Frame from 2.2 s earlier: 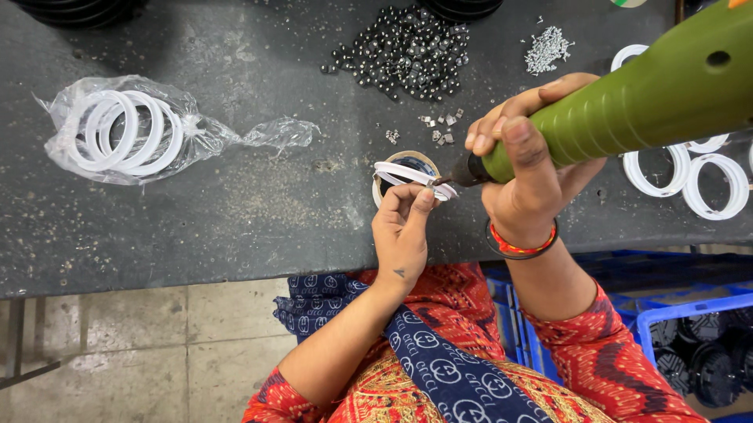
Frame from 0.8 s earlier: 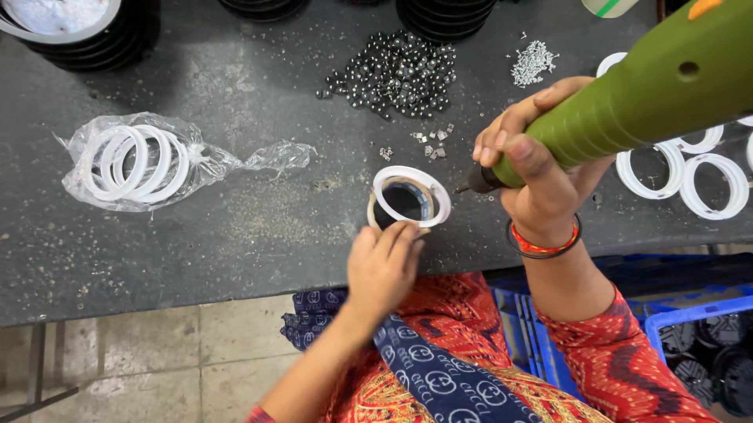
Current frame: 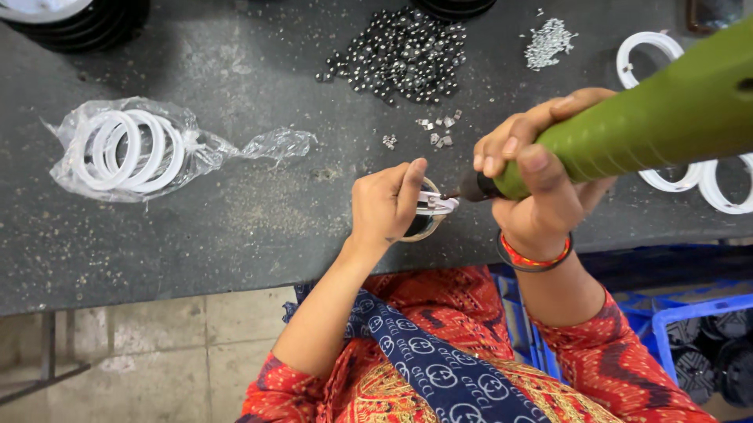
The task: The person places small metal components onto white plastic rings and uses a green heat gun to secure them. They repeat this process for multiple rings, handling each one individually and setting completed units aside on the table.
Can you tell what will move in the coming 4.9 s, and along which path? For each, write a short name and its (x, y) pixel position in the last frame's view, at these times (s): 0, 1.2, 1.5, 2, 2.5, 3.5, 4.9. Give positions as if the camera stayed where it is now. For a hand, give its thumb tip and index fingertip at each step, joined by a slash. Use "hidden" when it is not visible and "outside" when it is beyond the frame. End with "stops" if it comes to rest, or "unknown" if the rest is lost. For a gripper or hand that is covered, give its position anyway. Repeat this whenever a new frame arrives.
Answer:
green electric screwdriver: (624, 129) (622, 137) (674, 55) (670, 83) stops
white plastic ring: (424, 203) (428, 206) (433, 200) (406, 204) (426, 201) (419, 211) (413, 195)
left hand: (421, 164)/(413, 188) (422, 164)/(416, 189) (423, 163)/(414, 188) (341, 181)/(365, 215) (391, 212)/(387, 190) (386, 215)/(382, 198) (384, 208)/(377, 177)
right hand: (532, 149)/(560, 118) (499, 163)/(535, 129) (536, 163)/(554, 102) (450, 218)/(456, 177) (456, 206)/(457, 187) (470, 156)/(468, 146) (479, 209)/(481, 200)

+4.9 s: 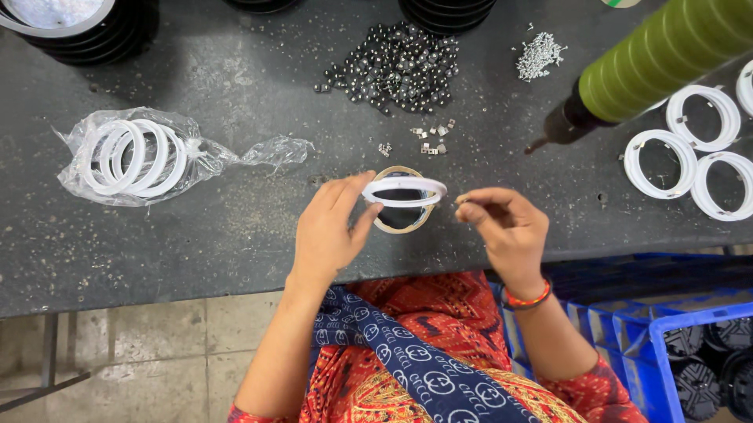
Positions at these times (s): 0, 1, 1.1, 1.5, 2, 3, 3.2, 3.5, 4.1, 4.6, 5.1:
small metal clip: (458, 206) (397, 231) (393, 231) (395, 226) (405, 206) (409, 211) (407, 210) (407, 207) (407, 205) (411, 203) (412, 200)
left hand: (377, 204)/(370, 173) (392, 241)/(394, 223) (387, 240)/(385, 222) (387, 237)/(390, 226) (401, 215)/(408, 213) (399, 218)/(404, 218) (398, 216)/(404, 218) (400, 214)/(406, 212) (400, 214)/(406, 209) (404, 213)/(409, 210) (404, 207)/(411, 208)
right hand: (469, 206)/(471, 198) (457, 184)/(466, 155) (439, 189)/(444, 150) (435, 210)/(435, 193) (435, 217)/(436, 202) (435, 220)/(435, 204) (433, 222)/(435, 205) (434, 219)/(434, 202) (435, 219)/(433, 202) (436, 156)/(433, 150) (389, 147)/(392, 142)

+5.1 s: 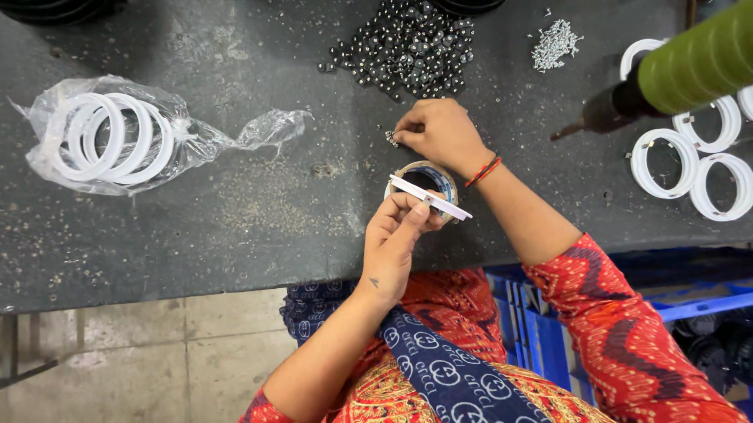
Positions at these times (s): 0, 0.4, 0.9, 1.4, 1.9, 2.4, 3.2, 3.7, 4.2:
green electric screwdriver: (676, 73) (676, 73) (676, 73) (676, 73) (676, 73) (676, 73) (737, 112) (547, 163) (547, 162)
left hand: (420, 207)/(425, 208) (423, 205)/(428, 209) (427, 205)/(433, 208) (427, 203)/(432, 207) (425, 202)/(432, 205) (424, 202)/(430, 205) (430, 205)/(435, 209) (423, 192)/(427, 194) (423, 193)/(426, 195)
right hand: (398, 138)/(400, 133) (399, 142)/(402, 136) (479, 193)/(481, 188) (444, 210)/(438, 192) (458, 215)/(442, 201) (458, 216)/(444, 202) (656, 106)/(693, 85) (555, 130)/(551, 147) (552, 135)/(557, 146)

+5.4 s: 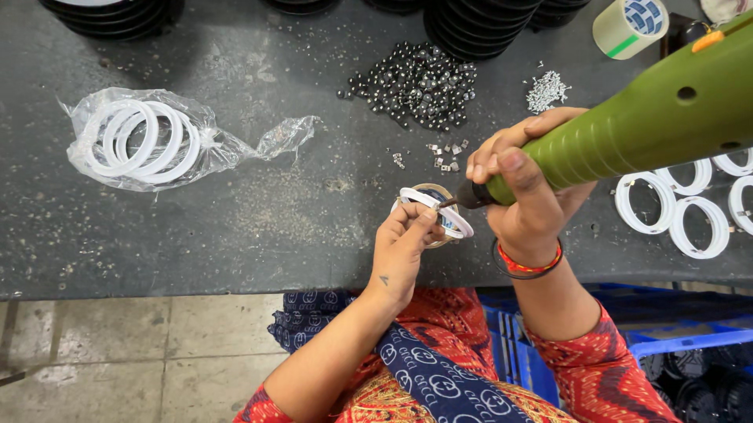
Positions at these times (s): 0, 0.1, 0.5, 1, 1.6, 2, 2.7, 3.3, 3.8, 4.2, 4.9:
green electric screwdriver: (624, 127) (620, 129) (612, 129) (604, 125) (606, 124) (607, 116) (646, 119) (649, 132) (636, 133) (677, 124) (677, 124)
white plastic ring: (437, 211) (437, 211) (436, 210) (436, 211) (434, 212) (434, 212) (443, 242) (463, 250) (463, 250) (463, 250) (442, 205)
left hand: (428, 212)/(432, 216) (427, 212)/(431, 216) (428, 212)/(432, 214) (428, 213)/(433, 216) (426, 213)/(434, 217) (426, 213)/(434, 217) (414, 215)/(427, 216) (360, 253)/(409, 254) (341, 256)/(404, 264) (404, 227)/(396, 209) (376, 236)/(365, 226)
right hand: (511, 150)/(535, 136) (509, 149)/(534, 136) (501, 151)/(529, 135) (484, 154)/(513, 138) (469, 163)/(504, 143) (460, 164)/(495, 147) (495, 168)/(533, 140) (593, 138)/(620, 119) (615, 156)/(618, 118) (561, 248)/(567, 193) (456, 210)/(461, 179)

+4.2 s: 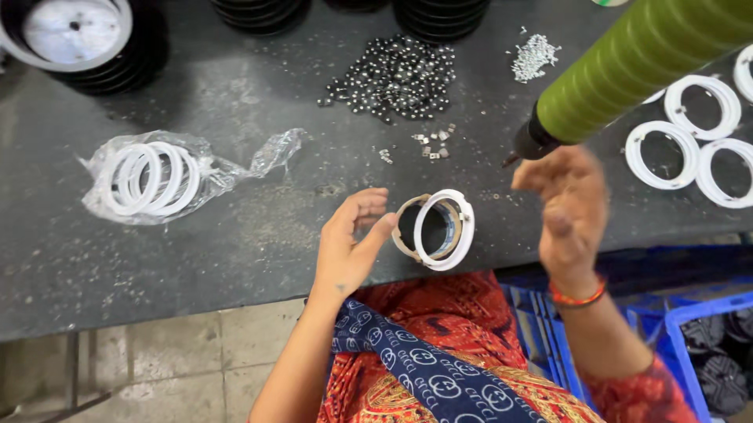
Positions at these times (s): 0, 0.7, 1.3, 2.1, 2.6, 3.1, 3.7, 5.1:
green electric screwdriver: (629, 65) (629, 65) (612, 37) (571, 104) (553, 101) (540, 90) (491, 131) (665, 25)
white plastic ring: (445, 229) (416, 191) (429, 206) (416, 214) (419, 214) (422, 217) (418, 205) (471, 197)
left hand: (393, 217)/(384, 201) (373, 230)/(361, 222) (424, 212)/(425, 197) (402, 209)/(398, 206) (401, 209)/(396, 208) (405, 201)/(397, 206) (402, 201)/(393, 198) (383, 273)/(397, 258)
right hand: (545, 212)/(549, 154) (445, 192)/(444, 160) (541, 62)/(560, 19) (445, 156)/(470, 135) (431, 155)/(459, 134) (410, 171)/(435, 141) (489, 130)/(490, 95) (505, 192)/(500, 202)

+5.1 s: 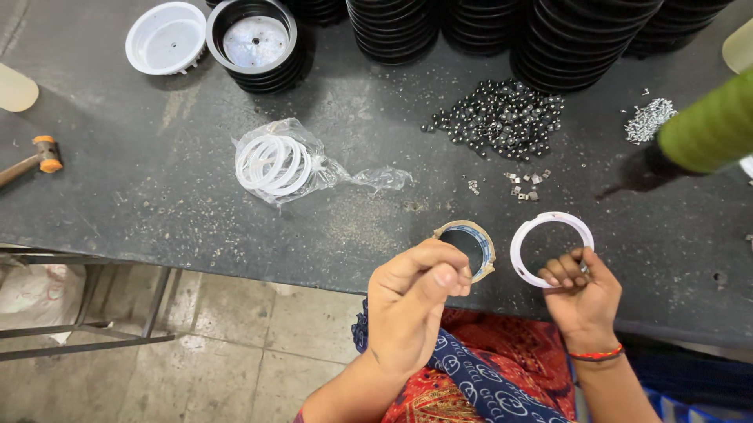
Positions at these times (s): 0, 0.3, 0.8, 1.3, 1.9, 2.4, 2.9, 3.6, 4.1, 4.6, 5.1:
white plastic ring: (552, 249) (555, 246) (550, 248) (522, 279) (698, 252) (722, 227) (696, 212) stops
white plastic ring: (260, 162) (260, 162) (260, 162) (260, 162) (260, 162) (260, 162) (260, 162) (233, 180) (255, 180) (272, 177) (476, 248)
left hand: (444, 274)/(460, 265) (459, 285)/(466, 276) (451, 269)/(456, 265) (468, 268)/(458, 245) (436, 256)/(429, 235) (460, 255)/(456, 237) (466, 246)/(458, 231) (251, 195)/(245, 183) (282, 197)/(271, 187) (250, 190)/(251, 189) (430, 243)/(448, 256)
right hand: (590, 249)/(582, 258) (591, 246)/(585, 256) (588, 245)/(580, 259) (570, 285)/(553, 281) outside/(747, 273) (713, 253)/(724, 237) (707, 247)/(714, 244) (562, 258)/(563, 257) (539, 269)/(542, 255) (476, 282)/(479, 250) (513, 261)/(515, 248)

